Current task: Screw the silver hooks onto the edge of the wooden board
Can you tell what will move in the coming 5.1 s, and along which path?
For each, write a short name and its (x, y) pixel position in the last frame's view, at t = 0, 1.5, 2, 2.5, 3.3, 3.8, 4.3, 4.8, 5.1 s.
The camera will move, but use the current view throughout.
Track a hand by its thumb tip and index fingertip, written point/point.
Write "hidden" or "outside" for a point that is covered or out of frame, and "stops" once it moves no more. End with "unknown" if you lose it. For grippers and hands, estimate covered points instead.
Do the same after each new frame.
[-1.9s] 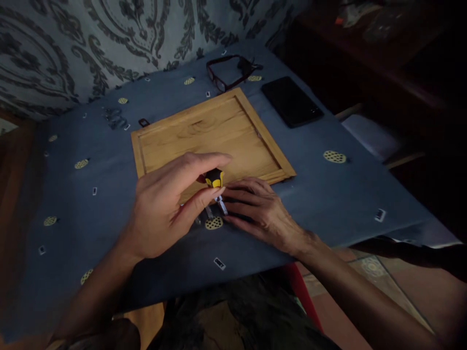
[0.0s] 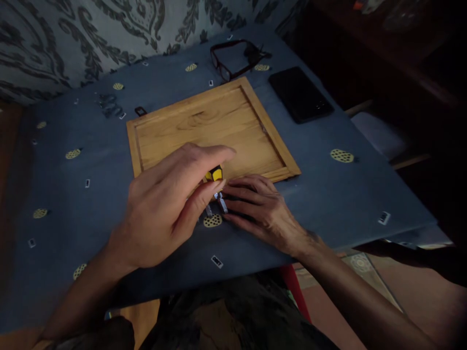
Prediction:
yellow and black screwdriver: (215, 176) (224, 188) (200, 176) (215, 179) (228, 191) (227, 195) (224, 196) (227, 194) (230, 189)
left hand: (216, 180)/(238, 159) (229, 192)/(248, 168) (201, 186)/(211, 154) (225, 184)/(228, 165) (226, 191)/(254, 172) (223, 199)/(247, 176) (224, 197)/(241, 178) (224, 198)/(251, 170) (221, 196)/(236, 159)
right hand: (225, 215)/(218, 205) (225, 214)/(218, 206) (225, 215)/(218, 205) (225, 214)/(217, 205) (231, 211)/(218, 200) (230, 211)/(215, 183) (225, 215)/(217, 195) stops

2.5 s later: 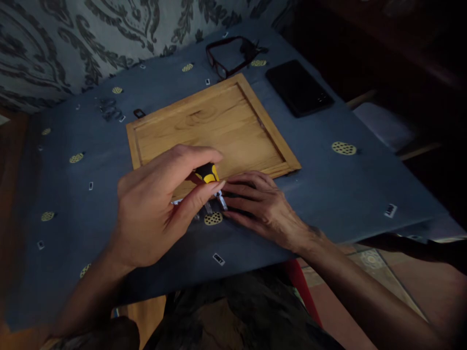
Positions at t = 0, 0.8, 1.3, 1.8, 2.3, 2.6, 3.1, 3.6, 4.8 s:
yellow and black screwdriver: (209, 176) (222, 187) (221, 191) (218, 192) (221, 190) (224, 185) (228, 193) (223, 189) (217, 191)
left hand: (219, 181)/(222, 162) (221, 188)/(246, 167) (218, 195)/(239, 171) (220, 194)/(234, 173) (220, 195)/(243, 166) (216, 193)/(227, 155) (223, 195)/(240, 170) (216, 196)/(238, 159) (208, 193)/(216, 164)
right hand: (225, 212)/(217, 203) (231, 209)/(217, 198) (230, 208)/(213, 181) (225, 213)/(216, 193) stops

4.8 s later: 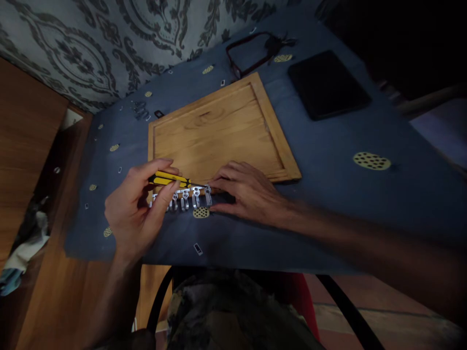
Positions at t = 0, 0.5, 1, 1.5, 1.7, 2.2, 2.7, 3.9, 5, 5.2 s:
yellow and black screwdriver: (177, 181) (180, 177) (175, 184) (176, 187) (176, 186) (179, 182) (180, 179) (138, 168) (175, 173) (185, 165)
left hand: (176, 183)/(172, 159) (178, 180)/(182, 154) (173, 186)/(168, 159) (177, 192)/(172, 167) (179, 187)/(168, 169) (178, 185)/(171, 166) (184, 183)/(187, 157) (127, 169)/(109, 145) (162, 172)/(152, 163) (177, 165)/(170, 158)

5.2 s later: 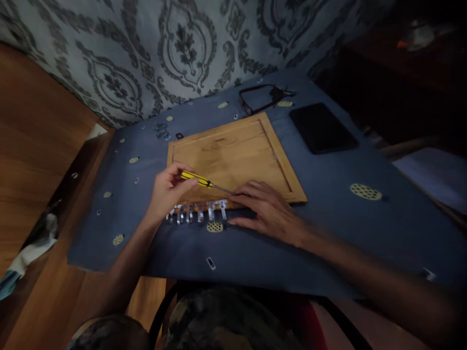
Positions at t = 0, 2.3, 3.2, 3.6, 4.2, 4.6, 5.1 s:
left hand: (201, 181)/(193, 174) (161, 147)/(160, 141) (164, 150)/(163, 144) (163, 149)/(161, 142) (164, 149)/(162, 141) (162, 146)/(162, 142) (158, 142)/(160, 142)
right hand: (229, 222)/(227, 202) (283, 219)/(277, 211) (270, 220)/(271, 210) (270, 220)/(272, 210) unknown

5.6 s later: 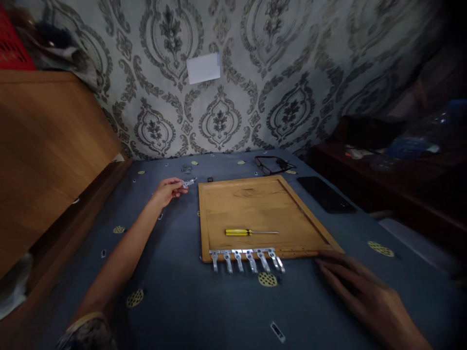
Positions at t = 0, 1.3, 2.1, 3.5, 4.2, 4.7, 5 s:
silver metal hook: hidden (337, 297) (298, 260) (293, 258) stops
right hand: (322, 271)/(313, 264) (349, 318)/(326, 312) (300, 272)/(289, 274) (303, 265)/(286, 252) (301, 270)/(285, 260) (307, 269)/(291, 258) (305, 270)/(287, 258)

